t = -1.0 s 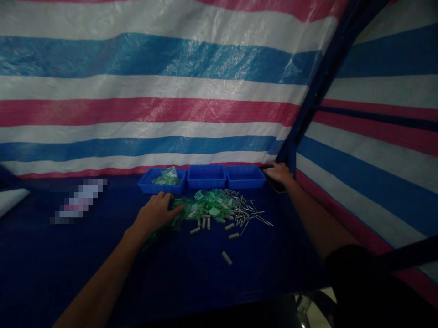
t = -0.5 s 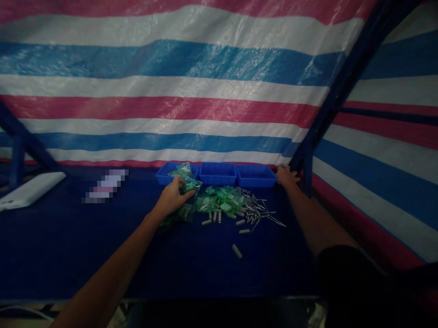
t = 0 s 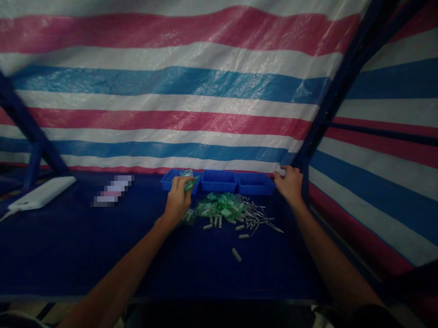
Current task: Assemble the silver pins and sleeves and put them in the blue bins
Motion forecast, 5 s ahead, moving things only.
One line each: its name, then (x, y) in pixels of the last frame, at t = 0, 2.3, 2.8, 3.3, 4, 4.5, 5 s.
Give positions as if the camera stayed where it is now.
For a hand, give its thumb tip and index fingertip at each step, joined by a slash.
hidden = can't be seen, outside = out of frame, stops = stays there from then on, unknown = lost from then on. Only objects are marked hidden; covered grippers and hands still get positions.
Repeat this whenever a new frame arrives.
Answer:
small white case: (281, 171) (283, 183) stops
small green plastic bag: hidden (167, 225) (167, 225) (167, 225) (220, 197) (218, 198) (214, 196)
right hand: (271, 173)/(275, 169) (217, 204)/(213, 204) (213, 208)/(210, 207) (218, 203)/(215, 201) (231, 184)/(223, 203) (226, 197)/(225, 194) (223, 191)/(220, 200)

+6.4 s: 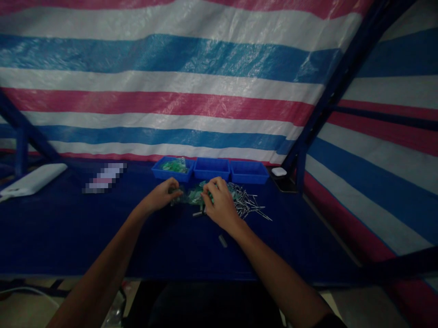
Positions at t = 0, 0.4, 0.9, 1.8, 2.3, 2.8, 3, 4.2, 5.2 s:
small green plastic bag: (185, 196) (212, 181) (212, 182) (187, 167) (180, 165) hidden hidden hidden hidden
small green plastic bag: hidden hidden hidden hidden hidden (199, 199) (197, 198) (211, 180) (205, 185)
left hand: (183, 192)/(181, 188) (211, 185)/(214, 191) (207, 176)/(212, 186) (188, 169)/(186, 171) (187, 182)/(186, 181) (192, 200)/(193, 194) (195, 195)/(194, 192) (198, 172)/(203, 182) (202, 176)/(208, 184)
right hand: (205, 193)/(204, 195) (219, 174)/(214, 176) (218, 182)/(216, 182) (220, 177)/(217, 178) (212, 186)/(209, 187) (207, 193)/(204, 193) (202, 202)/(200, 192) (216, 186)/(213, 188) (211, 189)/(205, 179)

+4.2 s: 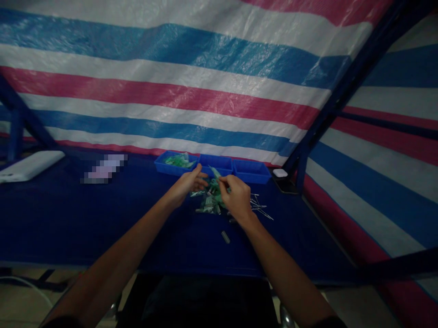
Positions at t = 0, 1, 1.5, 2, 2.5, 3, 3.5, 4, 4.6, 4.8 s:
small green plastic bag: (216, 176) (210, 181) (219, 180) (208, 180) hidden hidden hidden hidden hidden hidden
small green plastic bag: (209, 206) (209, 206) (209, 206) (209, 206) (209, 206) (209, 206) (209, 206) (209, 206) (209, 206) (201, 220)
left hand: (203, 167)/(208, 178) (208, 171)/(213, 180) (221, 193)/(224, 181) (206, 169)/(198, 177) (212, 181)/(211, 184) (210, 184)/(210, 186) (188, 186)/(192, 183) (192, 186)/(198, 178) (210, 205)/(204, 201) (204, 215)/(198, 211)
right hand: (220, 182)/(217, 184) (216, 184)/(210, 175) (225, 173)/(221, 184) (215, 186)/(209, 174) (224, 178)/(218, 175) (251, 178)/(242, 174) (221, 192)/(223, 181) (217, 190)/(217, 178) (228, 180)/(230, 177) (227, 182)/(228, 178)

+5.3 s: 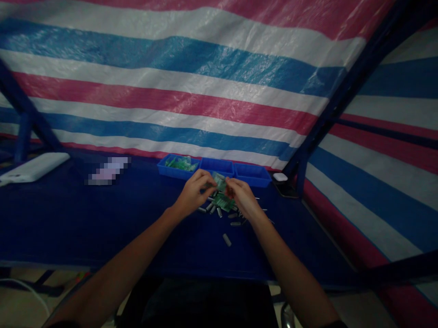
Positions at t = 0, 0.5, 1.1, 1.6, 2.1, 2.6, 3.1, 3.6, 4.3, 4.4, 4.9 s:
small green plastic bag: (219, 183) (215, 182) (185, 163) (184, 163) hidden hidden hidden hidden hidden hidden hidden
small green plastic bag: hidden hidden hidden hidden (220, 201) (221, 196) (212, 191) (221, 185) (188, 164) stops
left hand: (214, 188)/(215, 187) (211, 178)/(213, 186) (183, 161)/(182, 160) (193, 183)/(202, 177) (209, 200)/(219, 197) (213, 201)/(220, 193) (213, 179)/(216, 191) (214, 188)/(221, 181) (191, 162)/(183, 158) (201, 171)/(196, 166) (215, 206)/(217, 191)
right hand: (226, 177)/(224, 187) (225, 187)/(217, 185) (223, 181)/(218, 180) (230, 185)/(230, 185) (226, 195)/(227, 185) (228, 189)/(226, 180) (221, 191)/(213, 195) (224, 179)/(219, 184) (229, 181)/(226, 177) (232, 181)/(230, 178) (225, 202)/(222, 183)

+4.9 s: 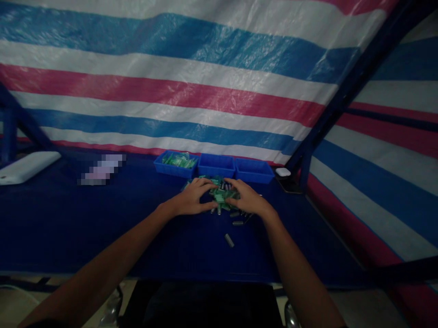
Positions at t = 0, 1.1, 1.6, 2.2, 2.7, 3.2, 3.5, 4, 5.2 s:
small green plastic bag: hidden hidden (226, 208) (221, 219) (220, 217) (217, 190) (212, 184) (218, 180) (185, 159)
left hand: (216, 206)/(218, 189) (208, 195)/(207, 189) (204, 187)/(208, 186) (209, 193)/(208, 190) (209, 189)/(209, 188) (214, 189)/(213, 191) (208, 180)/(207, 180) (208, 180)/(208, 175) (186, 156)/(180, 151)
right hand: (227, 200)/(223, 180) (224, 208)/(219, 191) (224, 192)/(223, 188) (227, 187)/(228, 188) (218, 209)/(214, 205) (219, 186)/(216, 181) (219, 183)/(217, 182) (223, 182)/(227, 171) (216, 191)/(216, 184)

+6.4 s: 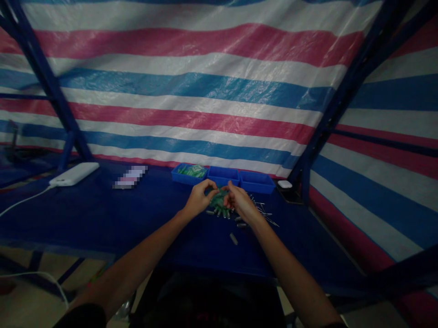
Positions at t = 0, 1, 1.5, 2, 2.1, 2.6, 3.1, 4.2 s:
small green plastic bag: (220, 196) (219, 189) (220, 187) (180, 152) (176, 150) (186, 166) hidden hidden
small green plastic bag: hidden hidden hidden (213, 201) (213, 201) (213, 201) (213, 201) (215, 185)
left hand: (217, 190)/(216, 190) (217, 190)/(216, 188) (214, 185)/(217, 190) (179, 154)/(178, 154) (175, 151)/(173, 150) (184, 165)/(180, 163) (187, 170)/(183, 170) (214, 183)/(214, 187)
right hand: (227, 182)/(221, 191) (227, 188)/(223, 191) (225, 190)/(219, 188) (224, 191)/(225, 176) (223, 192)/(225, 175) (223, 192)/(228, 173) (219, 199)/(217, 192) (222, 190)/(221, 193)

